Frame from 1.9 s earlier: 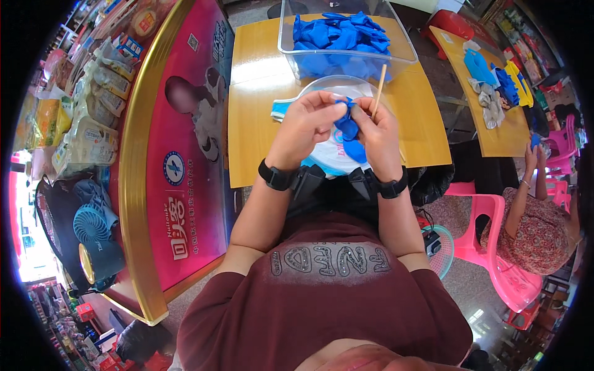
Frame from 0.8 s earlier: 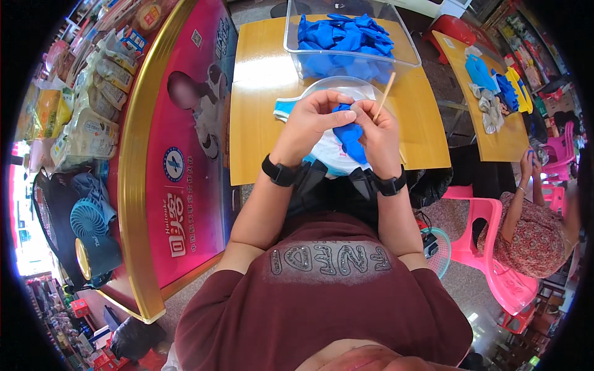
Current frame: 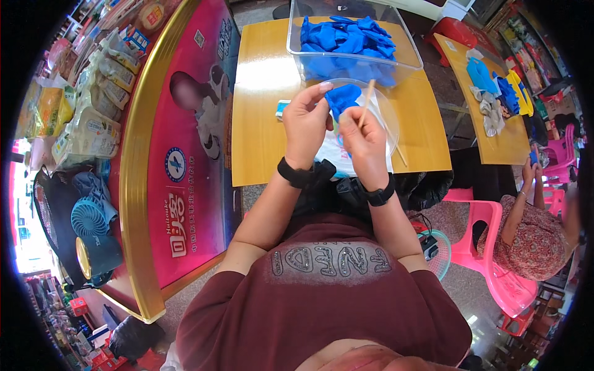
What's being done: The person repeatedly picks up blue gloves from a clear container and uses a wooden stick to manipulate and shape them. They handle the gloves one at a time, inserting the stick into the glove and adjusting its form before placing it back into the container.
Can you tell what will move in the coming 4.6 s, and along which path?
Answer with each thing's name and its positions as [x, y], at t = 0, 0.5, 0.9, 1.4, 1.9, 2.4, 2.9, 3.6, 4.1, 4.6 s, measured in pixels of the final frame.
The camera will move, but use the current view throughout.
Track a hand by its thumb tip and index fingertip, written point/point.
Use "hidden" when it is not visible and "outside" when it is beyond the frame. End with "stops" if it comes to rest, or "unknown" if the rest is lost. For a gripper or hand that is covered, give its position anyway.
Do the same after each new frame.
wooden stick: [366, 106] [392, 96] [402, 96] [336, 104] [337, 120] [343, 125] [339, 120] [331, 122] [331, 111] [337, 113]
blue fabric glove piece: [343, 99] [352, 115] [356, 106] [313, 86] [323, 92] [339, 101] [329, 98] [316, 113] [322, 96] [339, 93]
left hand: [329, 99]/[329, 88] [343, 103]/[350, 99] [354, 115]/[349, 95] [298, 76]/[312, 90] [309, 79]/[323, 96] [335, 94]/[338, 100] [323, 85]/[330, 87] [315, 86]/[317, 85] [317, 89]/[323, 89] [322, 87]/[322, 90]
right hand: [346, 117]/[344, 120] [373, 104]/[366, 105] [379, 102]/[375, 104] [347, 117]/[340, 123] [344, 118]/[339, 127] [348, 115]/[341, 122] [346, 115]/[339, 128] [333, 123]/[327, 131] [335, 122]/[331, 132] [343, 117]/[337, 125]

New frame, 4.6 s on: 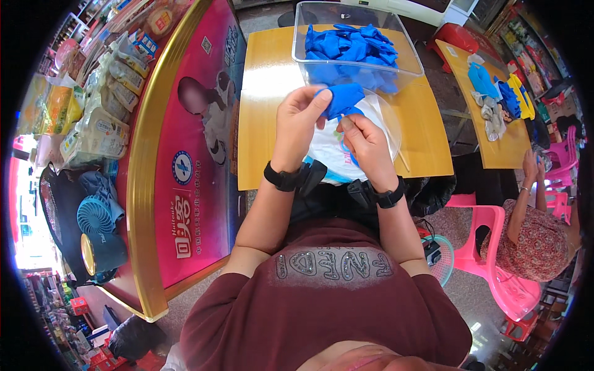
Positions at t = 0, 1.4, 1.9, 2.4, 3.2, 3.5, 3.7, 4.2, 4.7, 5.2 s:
wooden stick: [341, 119] hidden [329, 135] [331, 133] [334, 130] [331, 129] hidden hidden hidden [354, 116]
blue fabric glove piece: [342, 99] [336, 117] [321, 108] [331, 103] [323, 111] [317, 113] [327, 116] [338, 113] [343, 120] [316, 108]
left hand: [326, 94]/[326, 97] [328, 96]/[345, 99] [304, 88]/[326, 89] [329, 95]/[339, 96] [325, 96]/[333, 94] [318, 96]/[326, 94] [328, 101]/[334, 99] [330, 98]/[343, 99] [336, 101]/[349, 102] [297, 85]/[314, 84]
right hand: [346, 123]/[340, 130] [346, 125]/[338, 131] [339, 126]/[331, 139] [347, 124]/[337, 135] [343, 125]/[333, 130] [339, 132]/[328, 141] [348, 129]/[337, 140] [353, 125]/[348, 126] [353, 129]/[348, 129] [348, 130]/[347, 122]

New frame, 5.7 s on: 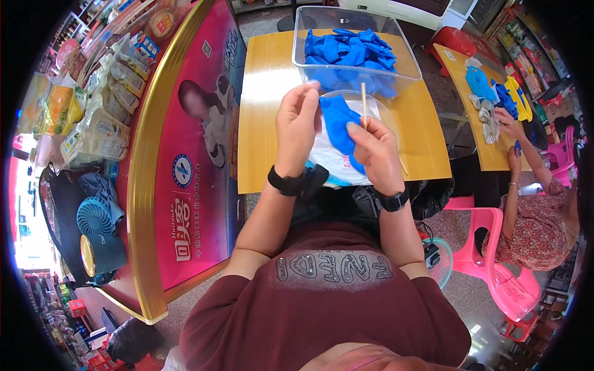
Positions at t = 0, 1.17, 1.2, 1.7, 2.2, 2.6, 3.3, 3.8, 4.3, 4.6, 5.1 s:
wooden stick: [364, 107] hidden hidden [349, 116] [384, 86] [405, 70] [408, 87] [391, 91] [371, 95] [360, 110] [375, 106]
blue fabric glove piece: [338, 122] [339, 114] [339, 114] [323, 102] [385, 39] [390, 56] [382, 63] hidden hidden hidden hidden
left hand: [321, 98]/[324, 90] [346, 109]/[349, 114] [346, 109]/[350, 113] [315, 90]/[324, 95] [314, 86]/[321, 85] [314, 88]/[320, 91] [317, 92]/[323, 95] [316, 96]/[317, 95] [345, 117]/[338, 103] [340, 110]/[333, 98] [338, 110]/[338, 96]
right hand: [355, 127]/[355, 134] [350, 128]/[343, 135] [352, 127]/[344, 133] [352, 125]/[348, 135] [386, 51]/[385, 57] [397, 69]/[400, 69] [417, 104]/[416, 100] [355, 121]/[366, 118] [361, 113]/[366, 109] [338, 130]/[350, 125] [352, 117]/[353, 121]

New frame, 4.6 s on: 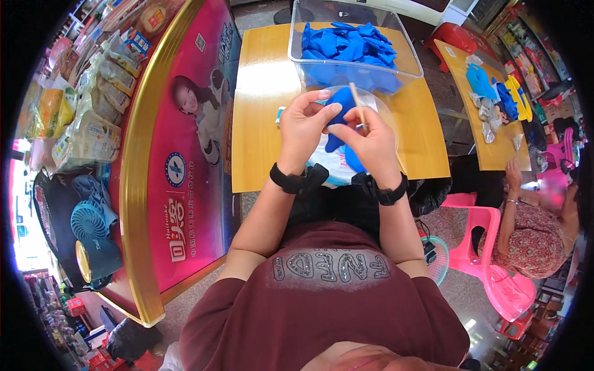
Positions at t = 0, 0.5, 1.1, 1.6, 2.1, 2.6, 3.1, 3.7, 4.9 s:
wooden stick: [358, 108] [375, 104] [368, 110] [370, 103] [354, 109] [381, 103] [358, 121] [388, 100] [333, 108]
blue fabric glove piece: [339, 116] [347, 112] [338, 115] [343, 119] [337, 128] [338, 129] [338, 110] [357, 128] [306, 94]
left hand: [337, 107]/[330, 95] [336, 108]/[336, 92] [335, 110]/[331, 96] [338, 112]/[335, 95] [329, 104]/[333, 95] [347, 124]/[346, 110] [329, 108]/[329, 93] [345, 119]/[359, 112] [300, 87]/[308, 87]
right hand: [335, 129]/[348, 123] [350, 115]/[351, 119] [341, 121]/[345, 115] [350, 116]/[350, 120] [343, 120]/[343, 113] [354, 117]/[351, 115] [336, 125]/[337, 126] [365, 110]/[363, 112] [347, 120]/[341, 128]

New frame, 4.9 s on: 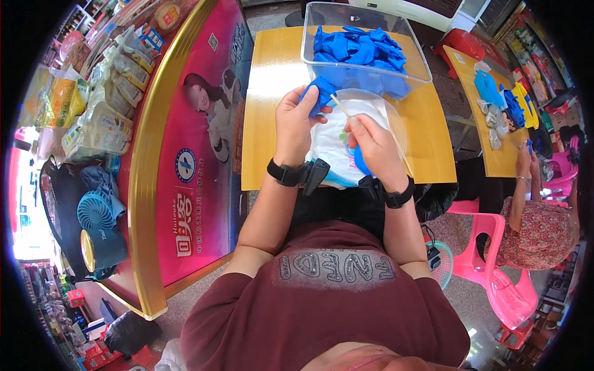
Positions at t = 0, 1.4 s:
wooden stick: [343, 110] [361, 120]
blue fabric glove piece: [318, 95] [347, 109]
left hand: [312, 88]/[320, 89] [346, 107]/[349, 111]

